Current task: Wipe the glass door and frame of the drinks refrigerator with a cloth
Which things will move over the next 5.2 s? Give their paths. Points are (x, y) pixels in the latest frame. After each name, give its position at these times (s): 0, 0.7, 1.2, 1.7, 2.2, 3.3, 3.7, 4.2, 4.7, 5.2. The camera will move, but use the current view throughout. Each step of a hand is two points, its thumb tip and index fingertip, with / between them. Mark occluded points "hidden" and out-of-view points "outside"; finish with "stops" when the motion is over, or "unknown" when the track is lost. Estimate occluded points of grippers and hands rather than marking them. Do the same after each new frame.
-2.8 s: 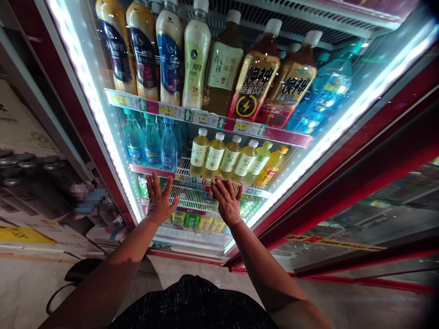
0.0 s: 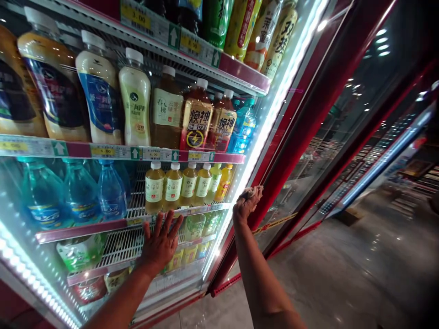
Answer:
small brown cloth: (249, 195) (244, 202) (245, 196) (238, 200) (233, 200) (226, 196) (217, 201) (210, 202) (202, 203) (195, 202)
left hand: (180, 236)/(181, 217) (182, 236)/(182, 218) (191, 234)/(187, 217) (197, 228)/(196, 210) (195, 228)/(195, 211) (191, 233)/(195, 215) (181, 231)/(180, 214) (175, 236)/(180, 216) (155, 236)/(159, 217) (151, 240)/(158, 220)
right hand: (243, 201)/(254, 189) (241, 203)/(247, 193) (243, 202)/(244, 193) (236, 207)/(231, 200) (233, 209)/(226, 203) (225, 207)/(219, 200) (218, 211)/(209, 205) (210, 212)/(201, 206) (202, 213)/(193, 207) (194, 214)/(185, 208)

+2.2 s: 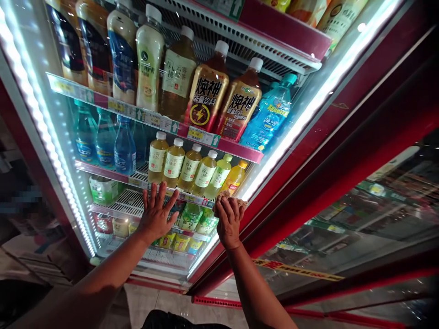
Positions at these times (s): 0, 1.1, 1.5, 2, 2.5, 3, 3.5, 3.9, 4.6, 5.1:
small brown cloth: (228, 202) (219, 192) (206, 193) (197, 190) (187, 187) (180, 182) (167, 176) (159, 179) (148, 167) (139, 166)
left hand: (178, 212)/(177, 192) (171, 214)/(176, 196) (163, 207)/(162, 187) (157, 209)/(162, 189) (138, 198)/(139, 178) (135, 200)/(139, 182) (125, 202)/(136, 186) (113, 192)/(112, 171) (99, 193)/(107, 174) (92, 187)/(83, 163)
right hand: (225, 212)/(217, 200) (215, 204)/(207, 191) (204, 205)/(194, 192) (193, 200)/(185, 189) (184, 197)/(176, 186) (175, 193)/(168, 183) (164, 191)/(154, 177) (156, 192)/(145, 179) (144, 183)/(133, 167) (133, 182)/(124, 167)

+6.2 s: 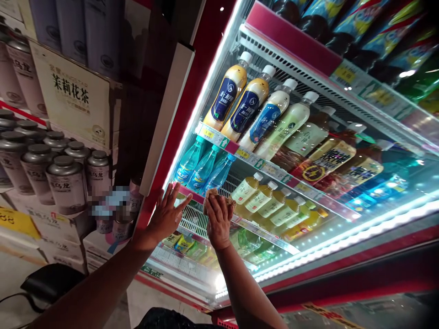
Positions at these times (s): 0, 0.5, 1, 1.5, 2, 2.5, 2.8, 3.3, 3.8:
small brown cloth: (217, 200) (208, 193) (207, 187) (204, 189) (199, 181) (197, 177) (188, 181) (184, 176) (183, 165)
left hand: (178, 210)/(193, 196) (178, 204)/(185, 187) (180, 202)/(185, 186) (178, 198)/(179, 179) (170, 202)/(175, 183) (172, 203)/(174, 180) (172, 202)/(173, 179) (171, 200)/(169, 176) (170, 205)/(173, 182)
right hand: (214, 212)/(207, 198) (207, 207)/(199, 195) (207, 204)/(197, 191) (203, 204)/(192, 193) (196, 196)/(188, 183) (191, 193)/(184, 178) (183, 194)/(177, 181) (178, 190)/(172, 177) (176, 179)/(171, 166)

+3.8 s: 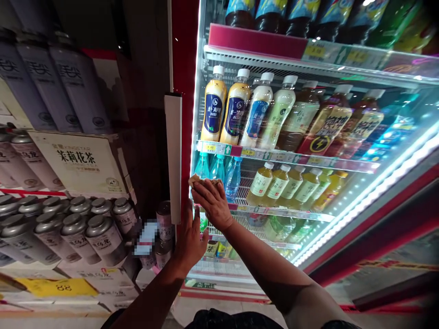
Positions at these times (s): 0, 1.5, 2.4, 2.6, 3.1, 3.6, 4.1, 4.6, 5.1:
small brown cloth: (200, 185) (191, 177) (214, 190) (228, 178) (242, 178) (255, 185) (277, 188) (285, 192) (291, 199)
left hand: (203, 225)/(198, 204) (196, 213)/(182, 190) (212, 214)/(206, 195) (215, 205)/(207, 185) (213, 198)/(205, 180) (215, 198)/(202, 180) (228, 207)/(219, 191) (227, 207)/(219, 192) (228, 206)/(212, 190)
right hand: (199, 200)/(190, 190) (188, 190)/(178, 178) (214, 202)/(206, 192) (226, 195)/(219, 184) (241, 196)/(235, 184) (254, 203)/(248, 192) (276, 203)/(270, 193) (282, 207)/(280, 198) (291, 211)/(286, 203)

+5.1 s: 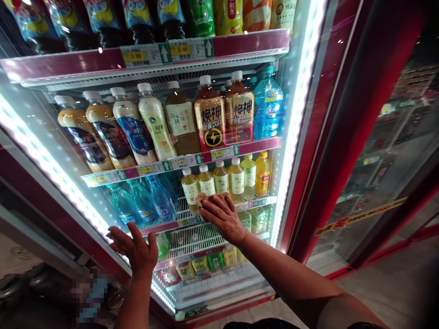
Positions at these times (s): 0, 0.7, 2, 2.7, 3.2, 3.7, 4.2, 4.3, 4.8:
small brown cloth: (207, 202) (226, 195) (252, 190) (267, 182) (285, 178) (300, 172) (303, 165) (303, 165) (302, 157)
left hand: (154, 231)/(126, 222) (158, 230)/(124, 224) (159, 229)/(129, 222) (224, 217)/(217, 200) (225, 217)/(218, 200) unknown
right hand: (210, 216)/(200, 210) (228, 209)/(219, 202) (253, 200)/(245, 193) (267, 195)/(261, 184) (280, 188)/(281, 176) (293, 179)/(302, 165) (295, 172)/(306, 156) (295, 171)/(305, 155) (295, 165)/(306, 147)

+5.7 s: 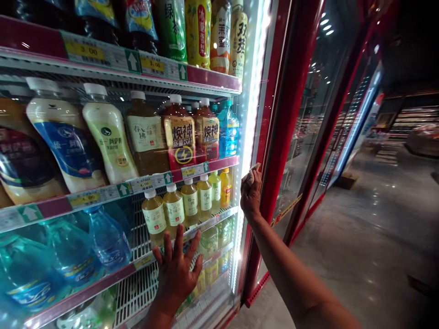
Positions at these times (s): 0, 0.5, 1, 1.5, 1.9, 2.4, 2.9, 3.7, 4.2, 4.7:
small brown cloth: (250, 178) (246, 181) (243, 183) (241, 181) (237, 186) (234, 188) (229, 185) (211, 197) (200, 199) (194, 200)
left hand: (202, 254)/(199, 233) (200, 250)/(196, 233) (196, 232)/(190, 217) (193, 233)/(191, 217) (192, 233)/(195, 217) (191, 236)/(194, 219) (187, 241)/(182, 225) (162, 252)/(145, 237) (135, 263)/(110, 253) (126, 270)/(110, 261)
right hand: (247, 181)/(252, 169) (242, 187)/(248, 174) (241, 190)/(243, 179) (237, 191)/(240, 179) (235, 194)/(234, 184) (233, 198)/(229, 189) (227, 196)/(225, 190) (212, 208)/(204, 203) (203, 215)/(192, 211) (196, 215)/(184, 211)

